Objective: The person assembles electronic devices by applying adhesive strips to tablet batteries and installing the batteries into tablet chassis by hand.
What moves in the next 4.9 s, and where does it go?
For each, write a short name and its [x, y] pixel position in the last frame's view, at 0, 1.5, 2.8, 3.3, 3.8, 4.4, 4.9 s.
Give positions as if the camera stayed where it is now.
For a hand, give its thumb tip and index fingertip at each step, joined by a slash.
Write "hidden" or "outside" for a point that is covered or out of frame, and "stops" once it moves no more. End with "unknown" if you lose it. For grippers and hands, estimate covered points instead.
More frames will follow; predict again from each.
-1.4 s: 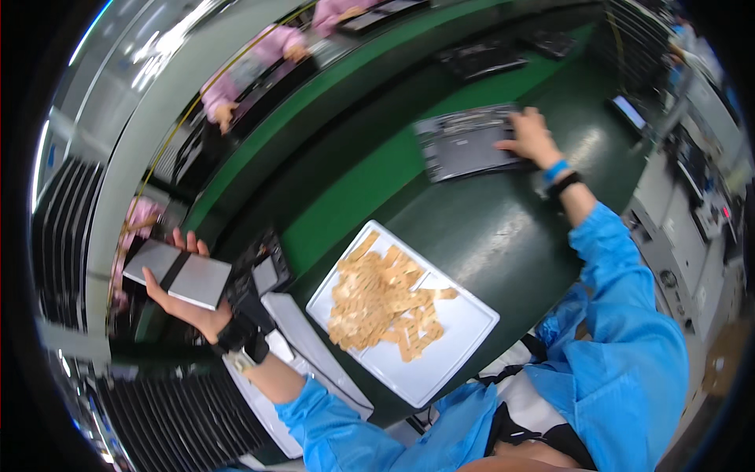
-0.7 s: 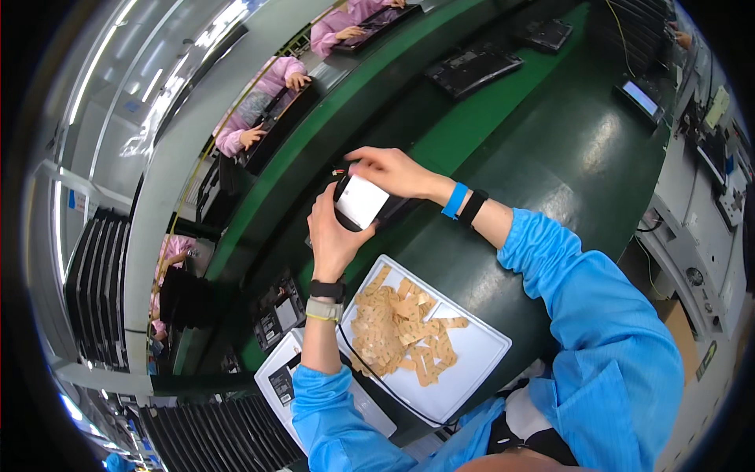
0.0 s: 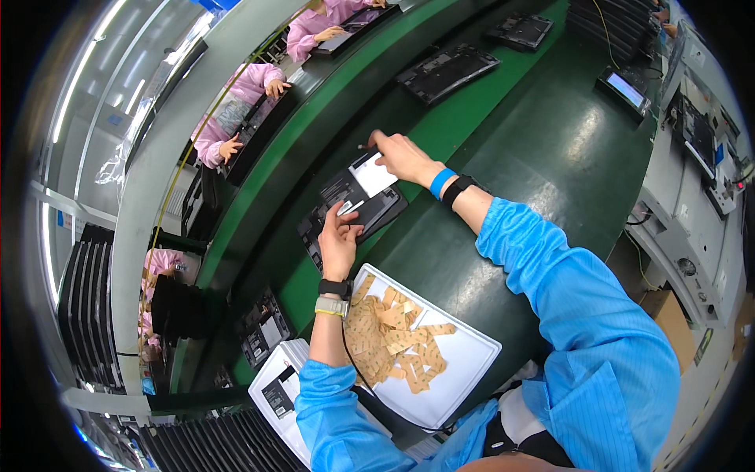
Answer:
black battery with white label: [360, 183] [338, 237] [291, 300] stops
black battery with white label: [282, 392] [282, 392] [281, 379] [245, 330] [288, 274] [264, 277] [257, 289]
left hand: [354, 228]/[344, 203] [357, 255]/[324, 226] [291, 385]/[262, 383] [272, 285]/[261, 278] [292, 255]/[293, 246] [279, 253]/[258, 245] [279, 253]/[260, 253]
right hand: [382, 161]/[375, 145] [364, 246]/[343, 218] [641, 334]/[521, 366] [304, 291]/[276, 261] [311, 196]/[301, 185] [312, 240]/[303, 230] [308, 273]/[290, 272]

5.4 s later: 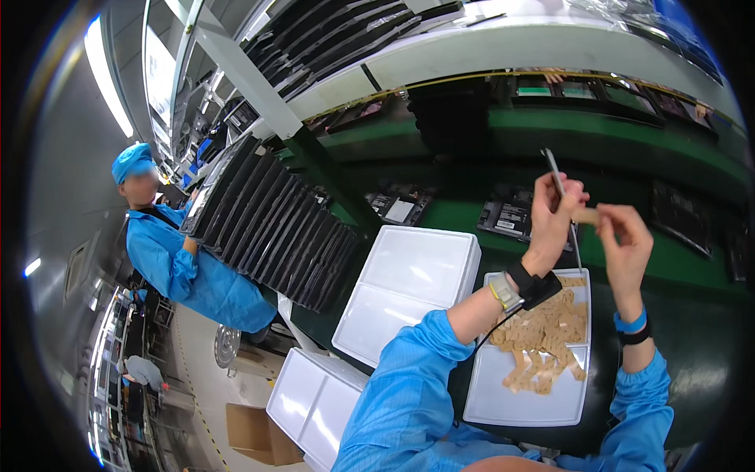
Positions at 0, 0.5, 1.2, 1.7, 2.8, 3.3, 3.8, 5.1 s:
black battery with white label: [560, 201] [511, 178] [477, 162] [516, 176] [668, 234] [609, 231] [592, 231] [585, 236]
black tablet chassis: [681, 216] [681, 216] [681, 216] [664, 217] [596, 228] [567, 223] stops
tan adhesive backing strip: [585, 216] [568, 220] hidden hidden hidden hidden hidden hidden
left hand: [571, 185]/[566, 176] [530, 168]/[534, 168] [479, 131]/[495, 127] [533, 151]/[536, 138] [605, 261]/[605, 233] [605, 249]/[615, 222] [580, 254]/[590, 205] [580, 261]/[582, 216]
right hand: [605, 220]/[603, 210] [566, 251]/[567, 238] [548, 282]/[545, 280] [686, 241]/[699, 240] [693, 234]/[699, 220] [638, 232]/[641, 218] [626, 233]/[627, 223] [603, 265]/[608, 236]

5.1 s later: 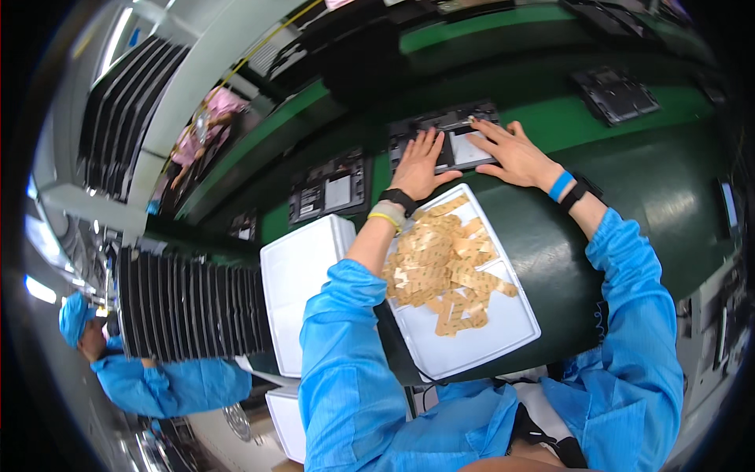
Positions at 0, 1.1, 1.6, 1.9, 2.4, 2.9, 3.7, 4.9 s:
black battery with white label: [454, 149] [355, 185] stops
white plastic tray: [307, 289] [317, 296] [234, 428] [245, 455] [310, 453] [306, 449] [330, 429] hidden
black battery with white label: hidden hidden [302, 349] [302, 349] [302, 349] [302, 349] [302, 344] [424, 143]
left hand: [458, 176]/[438, 132] [289, 230]/[292, 220] [169, 295]/[169, 289] [192, 413]/[186, 407] [268, 430]/[262, 423] [270, 427]/[264, 416] [316, 361]/[288, 331] [430, 131]/[410, 111]

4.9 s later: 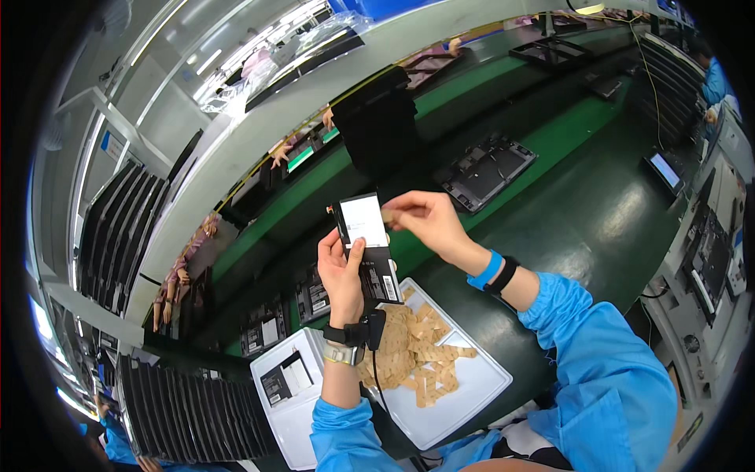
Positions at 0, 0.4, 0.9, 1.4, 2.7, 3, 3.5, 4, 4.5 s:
black battery with white label: [368, 248] [367, 252] [364, 265] [352, 267] [309, 277] [317, 273] [339, 262] [442, 193] [424, 215]
black tablet chassis: [486, 172] [486, 172] [486, 172] [486, 172] [486, 172] [456, 187] [417, 219] [385, 237] [385, 237]
left hand: [364, 240]/[346, 227] [357, 244]/[345, 231] [365, 256]/[352, 242] [352, 255]/[338, 249] [280, 272]/[317, 243] [286, 267]/[323, 242] [335, 250]/[332, 234] [412, 236]/[382, 211] [403, 238]/[404, 233]
right hand: [396, 210]/[389, 202] [378, 239]/[373, 234] [378, 253]/[372, 246] [372, 282]/[366, 274] [433, 281]/[428, 273] [478, 174]/[492, 154] [426, 197]/[441, 177] [459, 171]/[458, 155] [446, 198]/[438, 181]

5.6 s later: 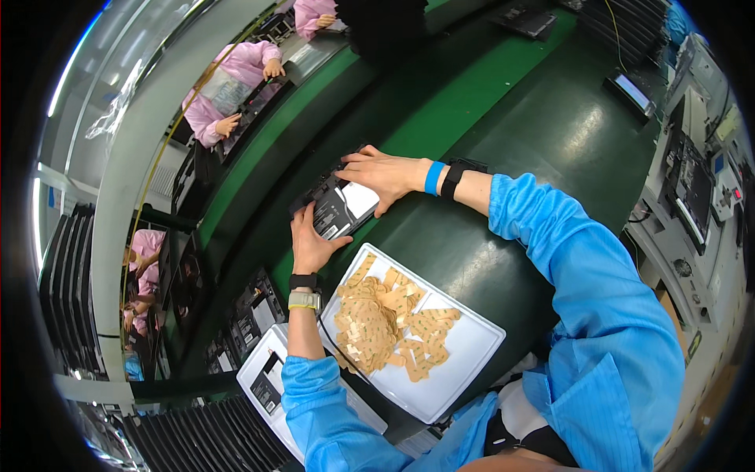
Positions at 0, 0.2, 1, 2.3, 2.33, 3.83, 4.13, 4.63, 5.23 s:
black battery with white label: [344, 206] [342, 208] [331, 219] [293, 278] stops
stack of black tablet chassis: [71, 289] [71, 289] [71, 289] [73, 291] [72, 286] [69, 339] [83, 405] [252, 324] [515, 170]
black tablet chassis: hidden hidden hidden hidden hidden hidden hidden [219, 301] [513, 152]
left hand: [347, 241]/[311, 203] [345, 240]/[311, 204] [343, 237]/[307, 217] [93, 326]/[93, 338] [92, 325]/[93, 337] [85, 406]/[80, 373] unknown
right hand: [379, 213]/[337, 175] [378, 213]/[337, 178] [377, 216]/[355, 194] [73, 326]/[70, 299] [68, 318]/[68, 286] [70, 333]/[74, 311] [101, 410]/[75, 344] [467, 357]/[354, 237] [580, 222]/[570, 176]

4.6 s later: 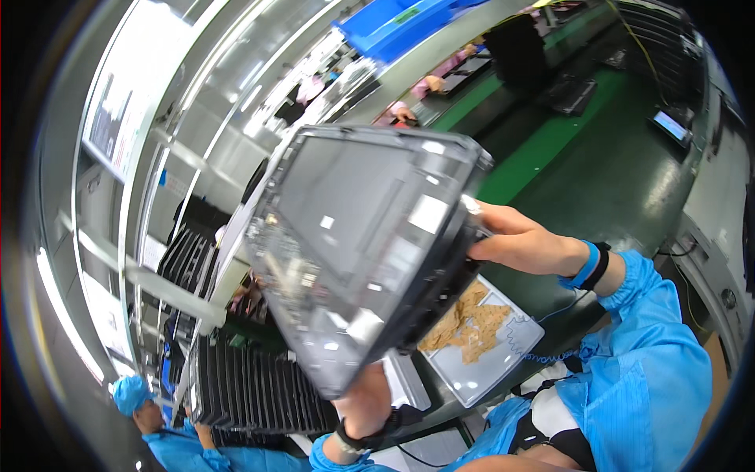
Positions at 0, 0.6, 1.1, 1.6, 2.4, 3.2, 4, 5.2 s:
black battery with white label: [346, 349] [346, 349] [346, 349] [348, 354] [380, 285] [381, 274] [394, 261] [384, 262]
stack of black tablet chassis: [372, 254] [567, 205] [608, 158] [593, 171] stops
black tablet chassis: [354, 242] [565, 191] [608, 148] [594, 162] [608, 153] [459, 197] [431, 205] [431, 205]
left hand: [329, 373]/[327, 329] [511, 269]/[516, 250] [394, 315]/[391, 306] [349, 360]/[338, 341] [377, 278]/[373, 274] [370, 267]/[376, 265] [390, 258]/[387, 251] [396, 258]/[378, 250]
right hand: [474, 256]/[432, 193] [614, 244]/[608, 207] [638, 212]/[637, 189] [635, 141]/[631, 127] [605, 119]/[611, 103] [483, 158]/[484, 159] [402, 232]/[399, 224] [401, 259]/[395, 253]

